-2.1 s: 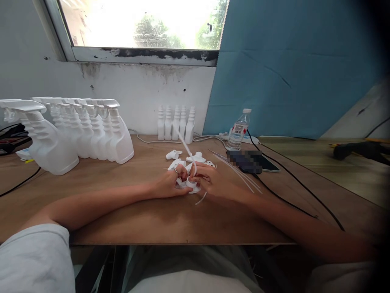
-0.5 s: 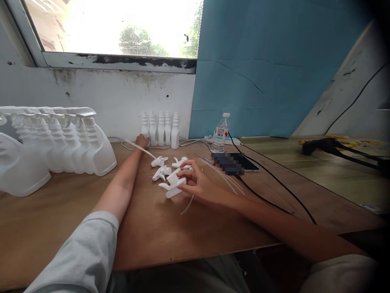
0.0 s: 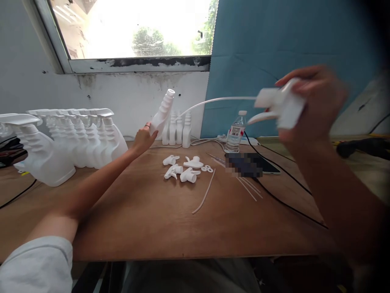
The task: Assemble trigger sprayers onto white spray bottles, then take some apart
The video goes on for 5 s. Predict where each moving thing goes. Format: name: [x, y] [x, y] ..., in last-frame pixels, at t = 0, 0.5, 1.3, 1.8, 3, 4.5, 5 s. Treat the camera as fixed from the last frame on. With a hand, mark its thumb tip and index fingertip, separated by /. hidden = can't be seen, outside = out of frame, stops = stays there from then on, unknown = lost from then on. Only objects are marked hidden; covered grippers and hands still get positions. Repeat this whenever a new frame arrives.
white trigger sprayer head: [283, 104] [318, 78] [255, 120] [248, 125] [189, 121] stops
white spray bottle: [160, 116] [165, 123] [195, 142] [196, 162] [179, 173] [174, 177] [176, 176]
thin white dip tube: [214, 100] [230, 80] hidden hidden hidden hidden hidden
left hand: [157, 132]/[153, 123] [156, 138]/[153, 126] [176, 159]/[177, 145] [184, 184]/[176, 171] [186, 116]/[186, 116] [183, 119]/[185, 118] [183, 120]/[187, 118]
right hand: [295, 92]/[284, 90] [328, 56]/[306, 64] [241, 104]/[231, 92] [225, 97]/[233, 113] [192, 136]/[180, 126] [187, 134]/[181, 134] [185, 135]/[183, 139]

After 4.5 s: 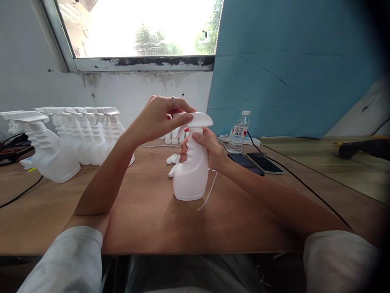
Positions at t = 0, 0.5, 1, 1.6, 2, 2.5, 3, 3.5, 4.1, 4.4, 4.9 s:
white trigger sprayer head: [196, 121] [199, 122] [196, 121] [197, 121] [183, 123] [96, 121] [43, 120] stops
white spray bottle: [191, 171] [192, 170] [195, 170] [196, 172] [185, 176] [107, 165] [68, 159] stops
white trigger sprayer head: [172, 172] [172, 172] [172, 172] [172, 172] [172, 172] [172, 172] [172, 172] [172, 172] [181, 170] [180, 172] [192, 189]
small white ring gasket: [213, 167] [213, 167] [213, 167] [213, 167] [213, 167] [213, 167] [213, 167] [211, 167] [210, 167] [211, 164] [193, 180]
left hand: [192, 118]/[193, 117] [192, 118]/[194, 116] [170, 121]/[155, 135] [184, 185]/[183, 166] [175, 192]/[167, 176] unknown
right hand: [195, 132]/[188, 133] [193, 133]/[190, 137] [185, 146]/[182, 142] [188, 138]/[172, 136] [182, 143]/[181, 138] [202, 146]/[202, 137] [205, 156]/[205, 147] [205, 166]/[203, 166] [211, 169]/[214, 171] [211, 163]/[211, 166] [201, 184]/[193, 184]

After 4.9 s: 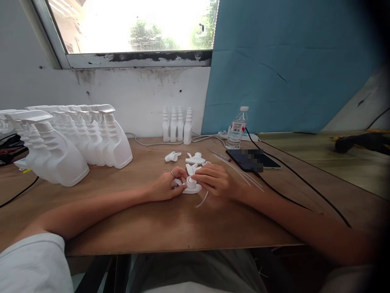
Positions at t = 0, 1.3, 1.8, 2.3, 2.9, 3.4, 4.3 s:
thin white dip tube: [205, 197] [205, 197] [205, 197] [202, 184] [216, 131] [220, 143] [190, 144]
left hand: [186, 187]/[186, 179] [188, 192]/[187, 179] [189, 194]/[187, 179] [189, 193]/[190, 175] [189, 192]/[193, 176] stops
right hand: [200, 181]/[192, 182] [194, 187]/[192, 183] [203, 175]/[194, 177] [217, 171]/[213, 176] [202, 165]/[202, 162] [198, 173]/[196, 175] [194, 173]/[193, 181]

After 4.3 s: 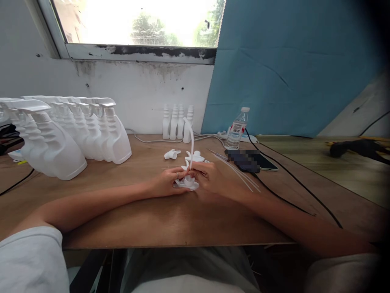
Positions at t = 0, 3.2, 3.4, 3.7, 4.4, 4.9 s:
white trigger sprayer head: [188, 184] hidden [266, 101] [228, 92] [198, 110] [198, 109]
white spray bottle: [166, 123] [174, 122] [187, 130] [195, 144] [194, 157] [194, 158]
thin white dip tube: [192, 142] hidden [228, 110] hidden hidden hidden
left hand: [188, 190]/[194, 176] [158, 135]/[158, 129] [168, 143]/[167, 136] [177, 162]/[173, 153] [179, 175]/[183, 163] [197, 109]/[196, 104]

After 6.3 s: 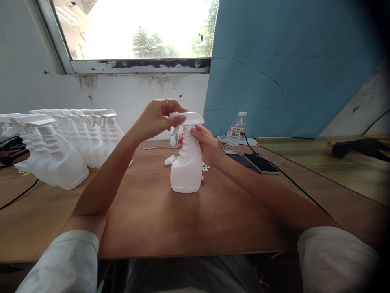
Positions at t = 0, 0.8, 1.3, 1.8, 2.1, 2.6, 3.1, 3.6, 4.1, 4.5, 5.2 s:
white trigger sprayer head: [189, 120] [192, 120] [195, 120] [83, 124] [56, 123] stops
white spray bottle: [186, 166] [188, 167] [188, 168] [105, 168] [82, 164] stops
left hand: [188, 119]/[186, 118] [227, 175]/[218, 177] [178, 184]/[174, 168] [104, 184]/[95, 181] [81, 181]/[68, 187] [152, 190]/[147, 189] [193, 179]/[192, 174] [191, 186]/[184, 178] [192, 187]/[187, 174] [193, 187]/[193, 178] [191, 187]/[194, 180]
right hand: [190, 130]/[185, 130] [182, 139]/[183, 137] [181, 138]/[180, 137] [188, 159]/[182, 148] [200, 156]/[198, 154] [204, 167]/[203, 166] [202, 170]/[200, 170] [201, 168]/[199, 164] [196, 177]/[192, 173] [195, 181]/[194, 179] [196, 179]/[194, 181]

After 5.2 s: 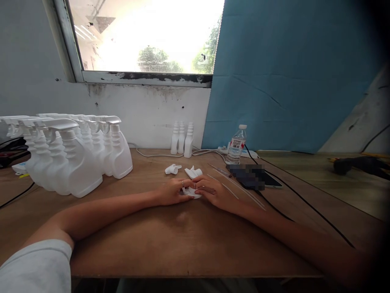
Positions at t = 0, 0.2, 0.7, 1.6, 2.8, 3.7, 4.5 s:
white trigger sprayer head: [191, 192] [193, 192] [195, 192] [196, 193] hidden [192, 194] [205, 176]
white spray bottle: [174, 139] [174, 139] [174, 139] [174, 139] [174, 139] [174, 139] [164, 140]
thin white dip tube: [243, 190] [240, 192] [236, 196] [222, 158] [210, 148] [199, 153] [194, 146]
right hand: [198, 190]/[195, 192] [203, 177]/[198, 178] [223, 184]/[232, 187] [225, 153]/[225, 155] [197, 182]/[200, 187] [193, 197]/[195, 191] [206, 176]/[203, 167]

